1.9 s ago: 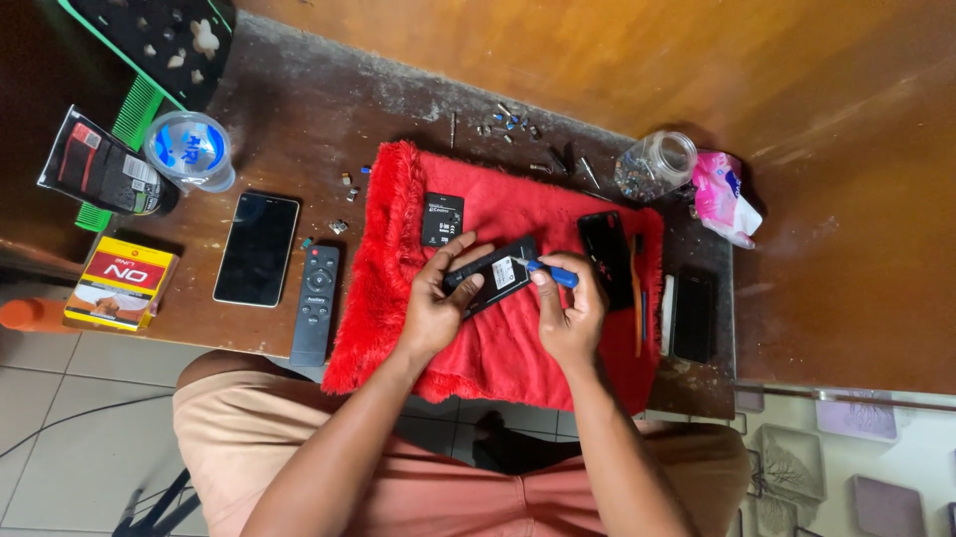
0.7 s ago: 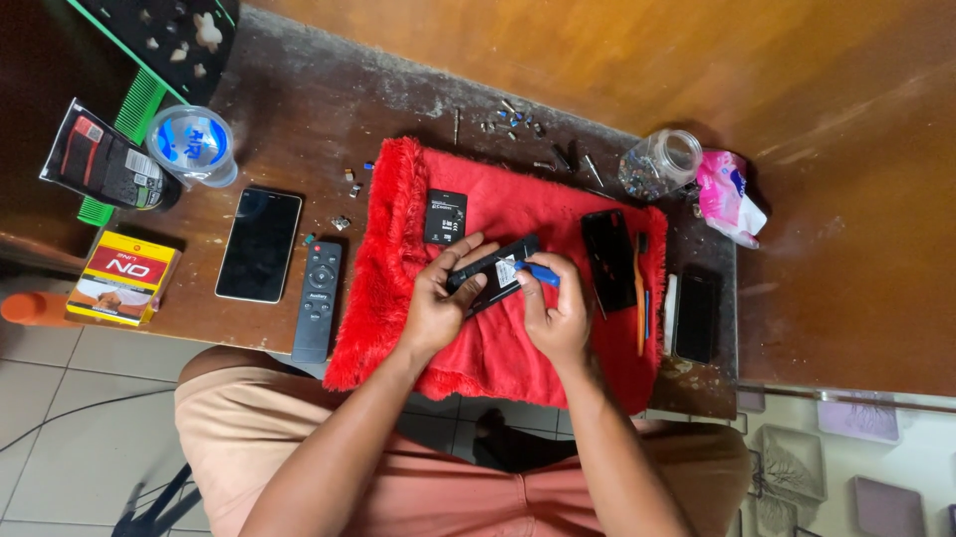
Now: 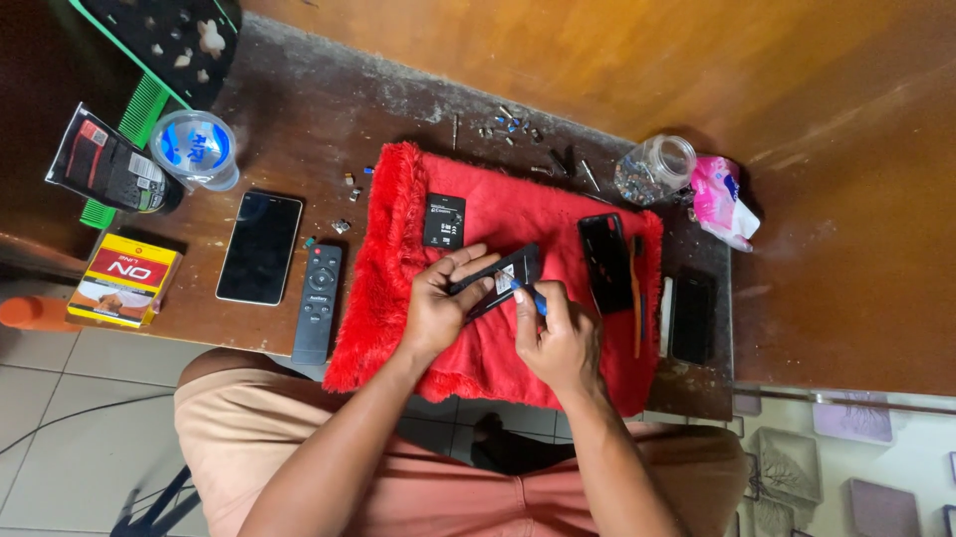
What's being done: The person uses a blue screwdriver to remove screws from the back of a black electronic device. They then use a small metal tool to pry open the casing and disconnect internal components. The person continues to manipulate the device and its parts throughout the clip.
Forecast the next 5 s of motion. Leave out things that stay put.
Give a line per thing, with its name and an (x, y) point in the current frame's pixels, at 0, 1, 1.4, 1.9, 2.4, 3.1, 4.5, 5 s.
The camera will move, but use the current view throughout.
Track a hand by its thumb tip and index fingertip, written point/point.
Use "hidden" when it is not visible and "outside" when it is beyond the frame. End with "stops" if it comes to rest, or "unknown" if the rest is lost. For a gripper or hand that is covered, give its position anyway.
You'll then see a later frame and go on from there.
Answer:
blue screwdriver: (530, 297) (529, 303) (528, 309) (527, 304) (529, 308) (531, 306) (613, 290) (614, 286)
left hand: (494, 286)/(485, 246) (492, 286)/(479, 266) stops
right hand: (519, 294)/(529, 292) (519, 308)/(535, 307) (508, 310)/(529, 303) (516, 310)/(528, 300) (513, 307)/(525, 304) (515, 304)/(525, 309) (598, 281)/(609, 276) (603, 276)/(612, 273)

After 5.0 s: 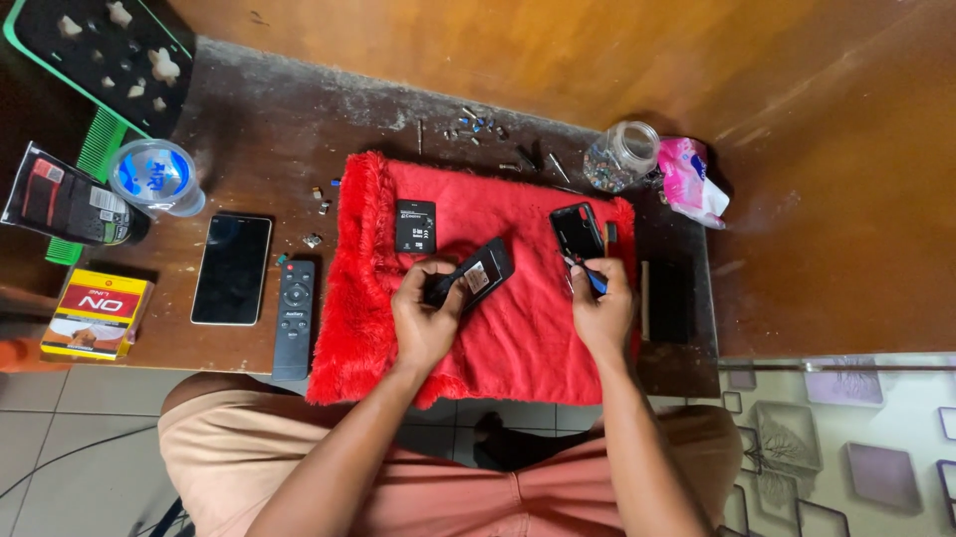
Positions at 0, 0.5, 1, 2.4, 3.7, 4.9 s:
black phone body with white label: (472, 276) (475, 276) (474, 275) (496, 266) stops
blue screwdriver: (590, 276) (591, 278) (576, 273) (545, 310) (600, 287) (567, 303)
left hand: (462, 282)/(454, 270) (466, 281)/(460, 272) (461, 282)/(458, 271) (508, 285)/(513, 280) (534, 231)/(539, 221) (512, 279)/(523, 264)
right hand: (578, 267)/(587, 263) (579, 269)/(588, 264) (558, 263)/(569, 257) (542, 312)/(537, 297) (602, 287)/(604, 270) (562, 300)/(556, 288)

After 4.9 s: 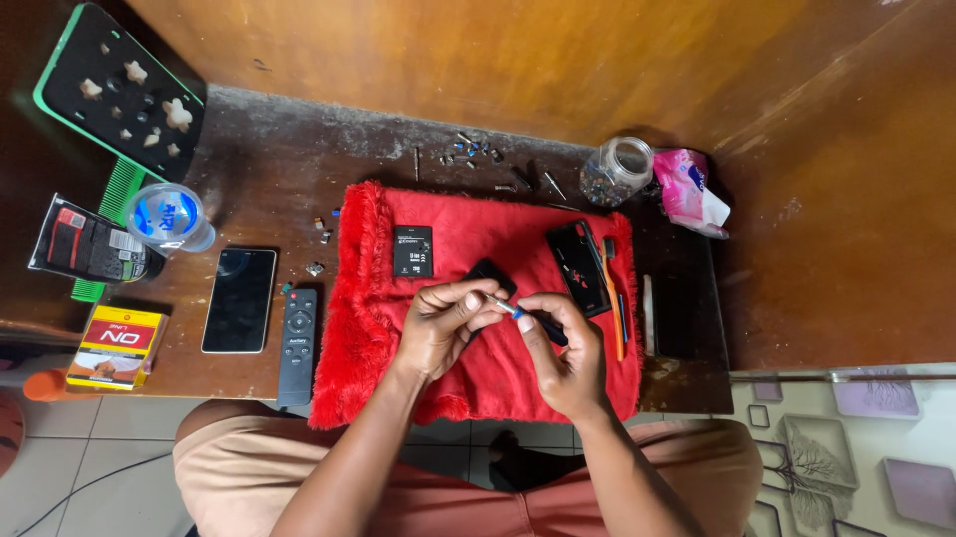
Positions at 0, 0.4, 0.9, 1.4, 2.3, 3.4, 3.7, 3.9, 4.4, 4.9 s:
black phone body with white label: (484, 280) (484, 280) (484, 280) (471, 306) (474, 294) (471, 286) stops
blue screwdriver: (529, 318) (524, 317) (525, 320) (535, 307) (522, 304) (499, 307) (499, 308) (500, 307) (488, 304) (486, 304)
left hand: (482, 295)/(494, 280) (476, 296)/(483, 283) (479, 298)/(481, 292) (451, 299)/(424, 284) (466, 296)/(460, 295) (457, 293)/(451, 283) (459, 293)/(452, 284) (460, 293)/(453, 284) (460, 296)/(453, 288) (462, 296)/(456, 294)
right hand: (525, 315)/(518, 303) (519, 314)/(515, 303) (522, 318)/(517, 306) (531, 307)/(539, 290) (515, 303)/(522, 294) (483, 301)/(489, 294) (480, 301)/(486, 294) (479, 300)/(485, 292) (480, 306)/(486, 285) (478, 311)/(482, 294)

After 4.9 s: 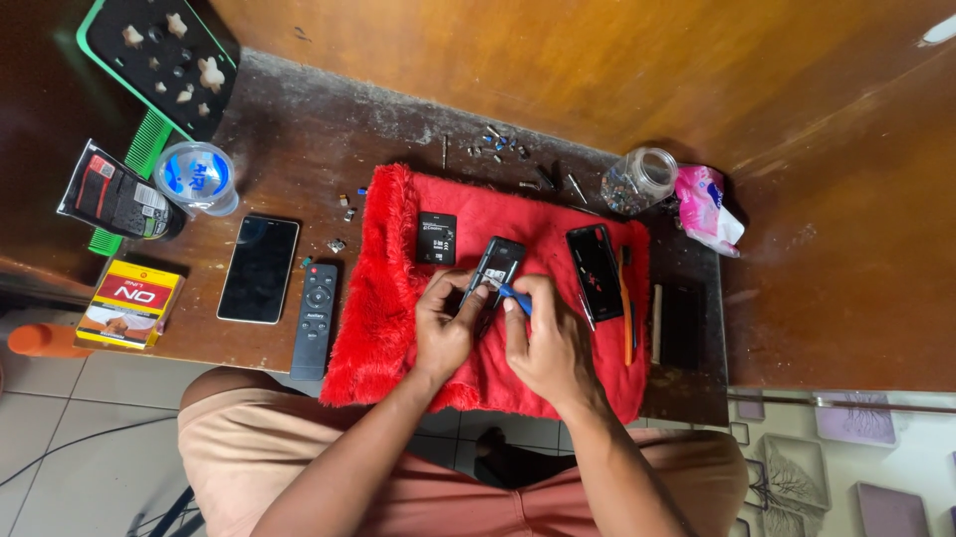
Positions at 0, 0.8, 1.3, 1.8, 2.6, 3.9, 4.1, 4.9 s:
right hand: (508, 303)/(513, 286) (506, 299)/(524, 302) (503, 305)/(525, 285) (506, 299)/(527, 301) (504, 297)/(516, 297) (515, 307)/(517, 304) (516, 312)/(517, 312) (509, 317)/(522, 306)

